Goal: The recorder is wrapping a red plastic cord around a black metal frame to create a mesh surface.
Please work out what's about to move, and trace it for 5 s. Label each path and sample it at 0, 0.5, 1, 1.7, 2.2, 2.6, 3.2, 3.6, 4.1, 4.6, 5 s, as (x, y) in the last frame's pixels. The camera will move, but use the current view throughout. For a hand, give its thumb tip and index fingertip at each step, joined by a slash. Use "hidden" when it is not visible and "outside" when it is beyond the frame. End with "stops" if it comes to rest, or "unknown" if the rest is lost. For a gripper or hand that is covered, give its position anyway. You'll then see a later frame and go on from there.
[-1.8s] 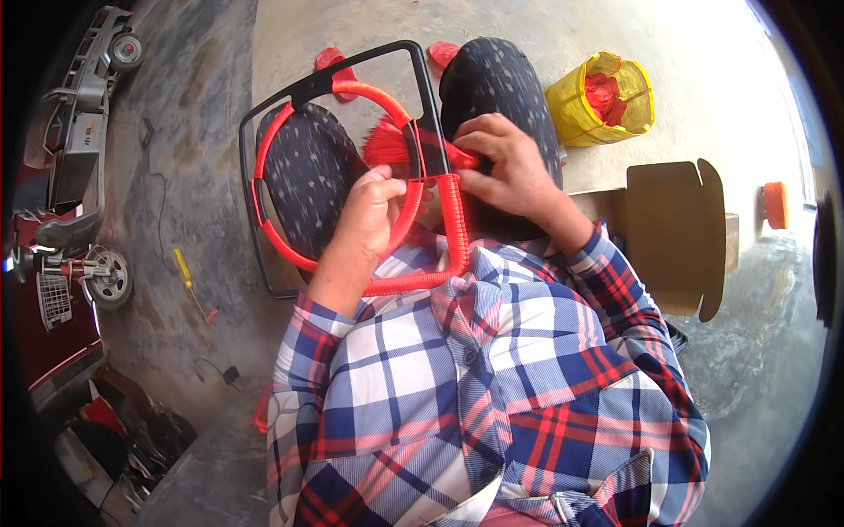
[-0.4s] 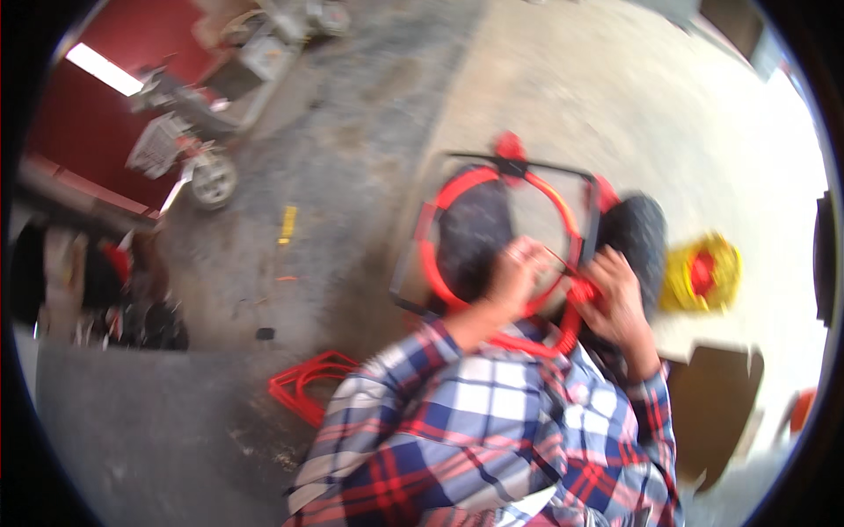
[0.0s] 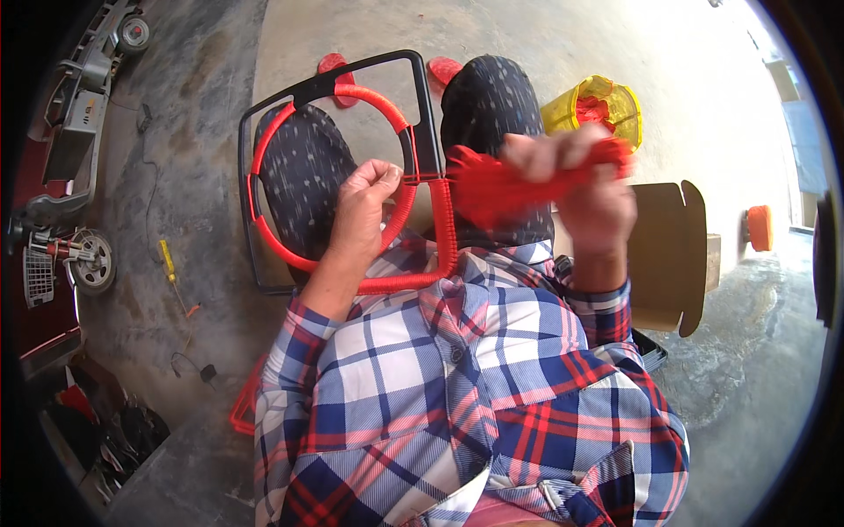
bundle of red plastic cord: (530, 179) (479, 199) (603, 193) (492, 228) (399, 177) (505, 210) (581, 169) (519, 189) (523, 214) (578, 142) (413, 154)
left hand: (395, 169)/(398, 173) (417, 193)/(411, 181) (400, 181)/(404, 180) (368, 157)/(408, 154) (391, 178)/(383, 166) (361, 164)/(374, 160) (393, 167)/(413, 155) (399, 176)/(409, 175) (405, 184)/(415, 176) (397, 183)/(419, 180) (381, 180)/(382, 159)
right hand: (617, 173)/(574, 165) (453, 183)/(456, 174) (600, 149)/(593, 137) (454, 217)/(447, 175) (414, 189)/(394, 147) (528, 194)/(533, 188) (579, 140)/(572, 129) (491, 175)/(495, 177) (505, 211)/(507, 201) (579, 125)/(578, 99) (425, 150)/(430, 113)

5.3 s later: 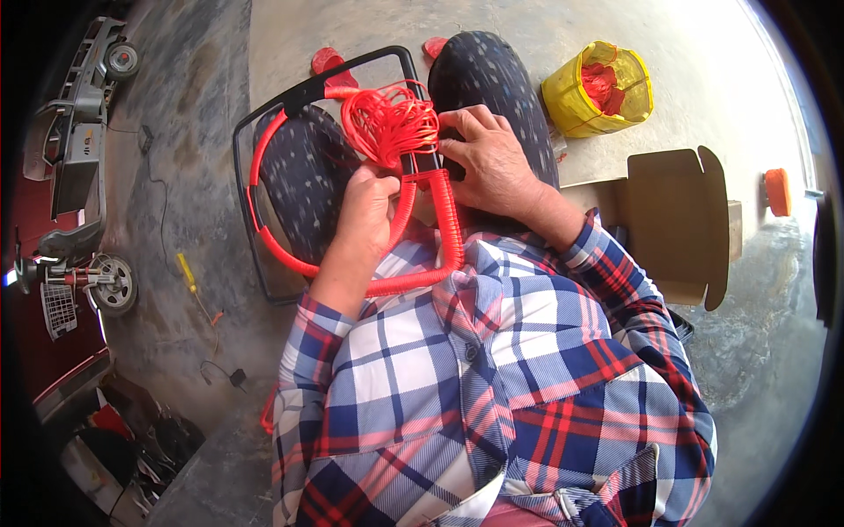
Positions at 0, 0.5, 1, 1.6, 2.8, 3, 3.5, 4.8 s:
bundle of red plastic cord: (389, 125) (538, 169) (489, 179) (705, 150) (426, 124) (466, 180) (489, 171) (504, 174)
left hand: (399, 181)/(404, 149) (399, 166)/(409, 154) (405, 174)/(409, 165) (390, 156)/(410, 160) (362, 168)/(370, 151) (363, 157)/(376, 155) (375, 153)/(391, 151) (400, 190)/(419, 166)
right hand: (440, 181)/(436, 152) (618, 155)/(598, 145) (465, 167)/(460, 154) (715, 107)/(710, 113) (433, 138)/(425, 120) (478, 186)/(495, 166) (494, 168)/(510, 162) (480, 168)/(477, 168)

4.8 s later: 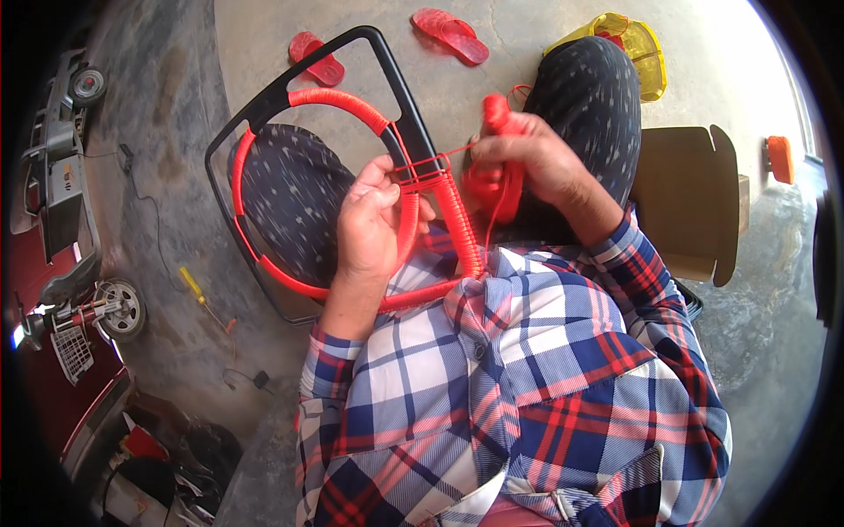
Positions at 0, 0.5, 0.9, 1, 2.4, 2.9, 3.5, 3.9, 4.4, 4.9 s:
black metal frame with red-wrapped ring: (335, 187) (345, 179) (356, 176) (357, 173) (355, 174) (354, 175) (355, 173) (355, 168) (351, 165) (339, 175)
bundle of red plastic cord: (498, 161) (500, 164) (496, 200) (497, 197) (487, 192) (485, 191) (486, 194) (486, 192) (489, 173) (523, 143)
left hand: (392, 188)/(409, 159) (404, 172)/(418, 176) (423, 197)/(428, 197) (419, 195)/(429, 189) (417, 187)/(429, 179) (414, 185)/(421, 178) (411, 188)/(426, 168) (429, 211)/(436, 183) (431, 202)/(428, 182) (417, 195)/(418, 178)
right hand: (473, 157)/(470, 157) (495, 136)/(507, 155) (462, 189)/(464, 179) (471, 186)/(476, 177) (456, 177)/(448, 171) (454, 179)/(449, 171) (456, 193)/(446, 172) (455, 191)/(452, 169) (466, 166)/(464, 155) (506, 123)/(496, 122)

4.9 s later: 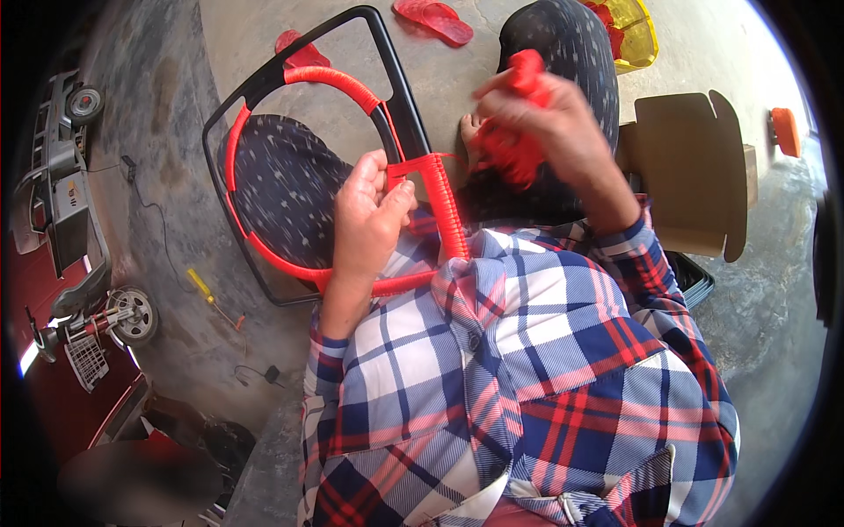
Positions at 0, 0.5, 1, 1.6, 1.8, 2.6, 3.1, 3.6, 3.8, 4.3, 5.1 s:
bundle of red plastic cord: (514, 121) (467, 162) (468, 163) (468, 164) (469, 164) (474, 160) (672, 89) (394, 132) (393, 105) (359, 111) (348, 141)
left hand: (407, 182)/(408, 164) (394, 176)/(409, 162) (414, 190)/(420, 167) (410, 181)/(419, 164) (407, 189)/(420, 165) (390, 152)/(393, 166) (415, 156)/(418, 170) (388, 154)/(376, 122) (394, 164)/(391, 134) (405, 155)/(408, 128) (376, 149)/(379, 131)
right hand: (493, 101)/(484, 101) (429, 166)/(435, 166) (430, 162)/(439, 166) (433, 161)/(437, 166) (433, 160)/(437, 165) (442, 163)/(446, 159) (702, 60)/(685, 57) (408, 139)/(372, 108) (456, 133)/(460, 112) (442, 164)/(441, 127) (455, 151)/(448, 119)

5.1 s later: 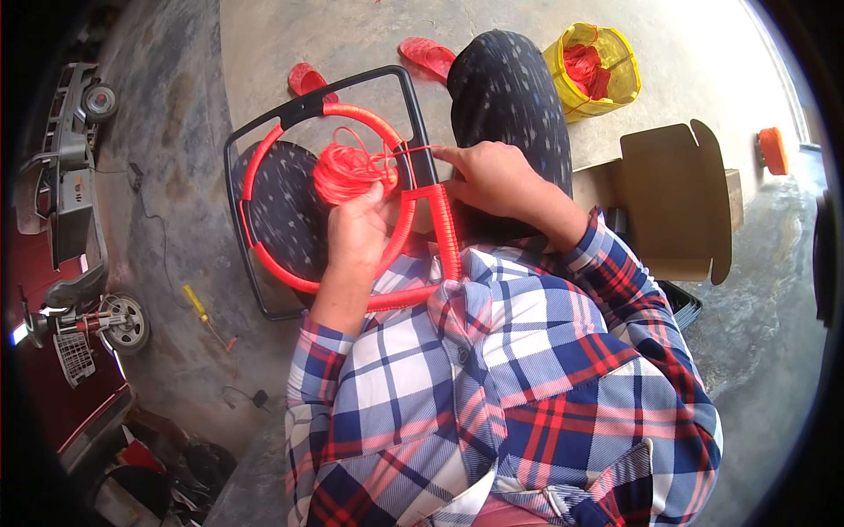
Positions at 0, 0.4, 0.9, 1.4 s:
bundle of red plastic cord: (351, 174) (444, 150) (570, 154) (587, 166)
left hand: (376, 183)/(380, 167) (393, 184)/(400, 163) (405, 195)/(405, 174) (407, 193)/(400, 188)
right hand: (449, 187)/(444, 158) (481, 139)/(474, 126) (554, 109)/(532, 95) (582, 139)/(579, 121)

